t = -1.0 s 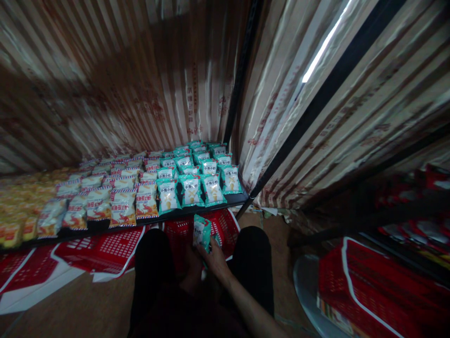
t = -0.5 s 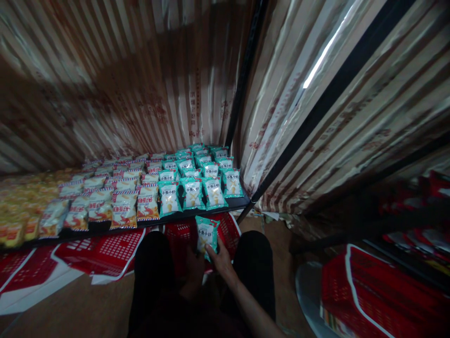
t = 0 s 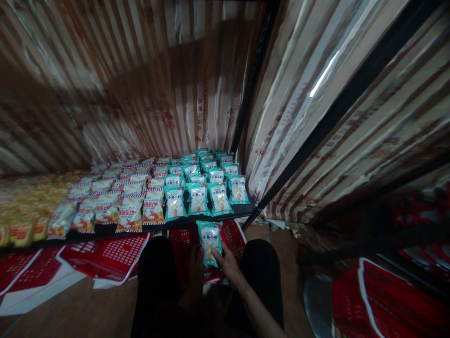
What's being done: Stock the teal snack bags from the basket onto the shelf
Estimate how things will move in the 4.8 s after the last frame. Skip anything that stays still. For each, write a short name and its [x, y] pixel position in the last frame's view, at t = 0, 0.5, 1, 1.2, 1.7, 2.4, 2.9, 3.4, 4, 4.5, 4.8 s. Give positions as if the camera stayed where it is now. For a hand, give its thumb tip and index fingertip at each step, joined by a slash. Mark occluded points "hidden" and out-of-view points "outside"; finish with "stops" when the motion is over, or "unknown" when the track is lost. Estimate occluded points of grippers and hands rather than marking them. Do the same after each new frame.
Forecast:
teal snack bag: [210, 242] [192, 229] [180, 218] [179, 215] [180, 210] [176, 206] [178, 206] [178, 203] [181, 205] [174, 200] [175, 198]
left hand: [204, 249]/[204, 248] [183, 235]/[184, 234] [172, 226]/[171, 220] [171, 223]/[168, 214] [173, 214]/[171, 206] [177, 210]/[166, 202] [180, 209]/[167, 199] [180, 207]/[167, 197] [183, 207]/[172, 196] [177, 204]/[173, 194] [179, 202]/[176, 191]
right hand: [213, 248]/[210, 240] [194, 237]/[192, 227] [184, 225]/[184, 215] [183, 223]/[183, 213] [182, 216]/[183, 208] [182, 216]/[185, 205] [195, 205]/[202, 192] stops

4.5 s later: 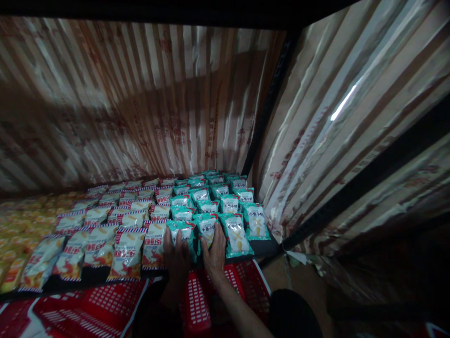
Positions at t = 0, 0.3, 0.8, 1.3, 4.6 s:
left hand: [184, 241]/[181, 231] [187, 238]/[184, 225] [191, 241]/[185, 229] [191, 246]/[189, 233] [209, 298]/[212, 298]
right hand: [204, 238]/[217, 224] [204, 238]/[216, 223] [202, 239]/[217, 225] [204, 244]/[214, 228] [219, 302]/[217, 287]

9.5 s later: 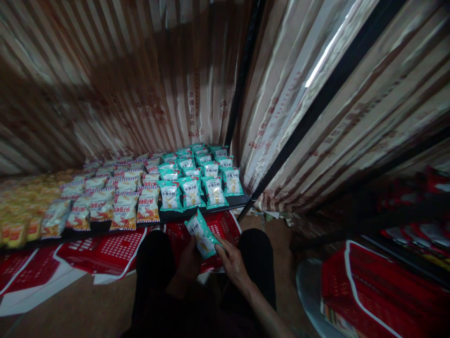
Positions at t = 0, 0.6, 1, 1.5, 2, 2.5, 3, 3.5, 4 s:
teal snack bag: [202, 234] [207, 236] [210, 234] [210, 230] [202, 231] [204, 232] [207, 231] [231, 219] [237, 218]
left hand: [196, 232]/[206, 232] [202, 235]/[207, 233] stops
right hand: [216, 245]/[211, 235] [223, 242]/[216, 237] [226, 238]/[221, 248] [223, 244]/[218, 236] [210, 257]/[202, 252] [206, 267]/[198, 255] [218, 253]/[209, 245] [243, 229]/[237, 226] [248, 225]/[242, 226]

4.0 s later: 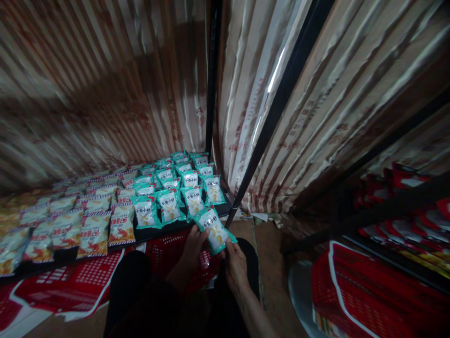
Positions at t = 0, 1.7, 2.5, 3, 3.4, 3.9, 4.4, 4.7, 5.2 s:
teal snack bag: [214, 230] [218, 195] stops
right hand: [226, 237]/[222, 237] [217, 218]/[218, 205] [217, 210]/[217, 202] [218, 215]/[218, 205] [217, 217]/[217, 205] [205, 217]/[202, 207] [204, 212]/[202, 203] [204, 214]/[202, 204] [204, 218]/[203, 205]

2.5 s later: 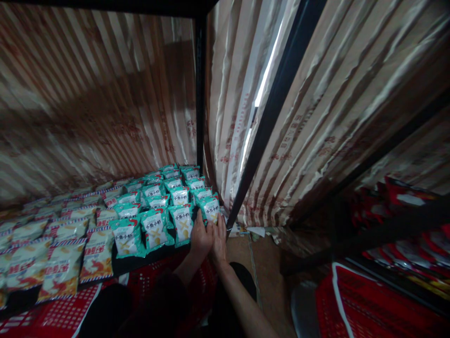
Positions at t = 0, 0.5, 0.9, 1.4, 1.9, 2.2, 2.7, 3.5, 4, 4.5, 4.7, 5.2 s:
teal snack bag: [183, 224] [183, 224] [183, 224] [183, 222] [185, 217] [185, 217] [185, 217] [184, 219] [184, 218] [185, 211] stops
left hand: [208, 222]/[201, 210] [209, 228]/[205, 217] [202, 235]/[204, 224] [186, 243]/[186, 229] [186, 235]/[189, 226] [187, 237]/[189, 226] [188, 241]/[189, 229] [187, 247]/[188, 233] [184, 245]/[186, 231] [185, 235]/[186, 222] [186, 236]/[187, 224] [185, 234]/[185, 221]
right hand: [208, 231]/[208, 221] [209, 236]/[210, 224] [209, 240]/[208, 225] [195, 240]/[192, 228] [194, 234]/[192, 222] [194, 235]/[192, 223] [194, 241]/[192, 225] [193, 246]/[190, 229] [192, 242]/[190, 227] [192, 232]/[191, 220] [192, 231]/[190, 221] [189, 229]/[185, 215]

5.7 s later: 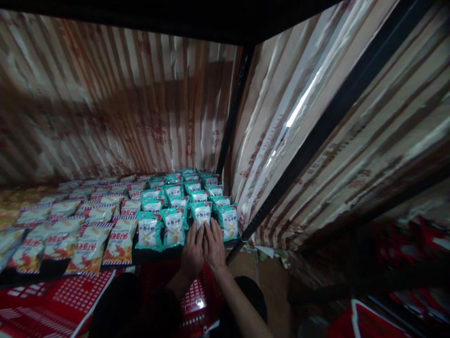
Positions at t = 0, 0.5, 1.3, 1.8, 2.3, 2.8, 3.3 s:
white and red shrimp snack bag: [89, 248] [89, 248] [89, 248] [91, 240] [97, 236] [93, 229] [96, 229]
white and red shrimp snack bag: [120, 242] [120, 242] [120, 242] [119, 232] [122, 228] [120, 224] [123, 224]
left hand: [203, 240]/[203, 226] [204, 264]/[206, 250] [123, 265]/[129, 250] [98, 260]/[95, 243] [100, 249]/[93, 235] [99, 239]/[83, 227] [101, 241]/[93, 227]
right hand: [208, 238]/[206, 223] [207, 261]/[200, 247] [143, 268]/[135, 254] [115, 262]/[110, 247] [114, 244]/[113, 229] [119, 237]/[116, 222] [120, 235]/[121, 220]

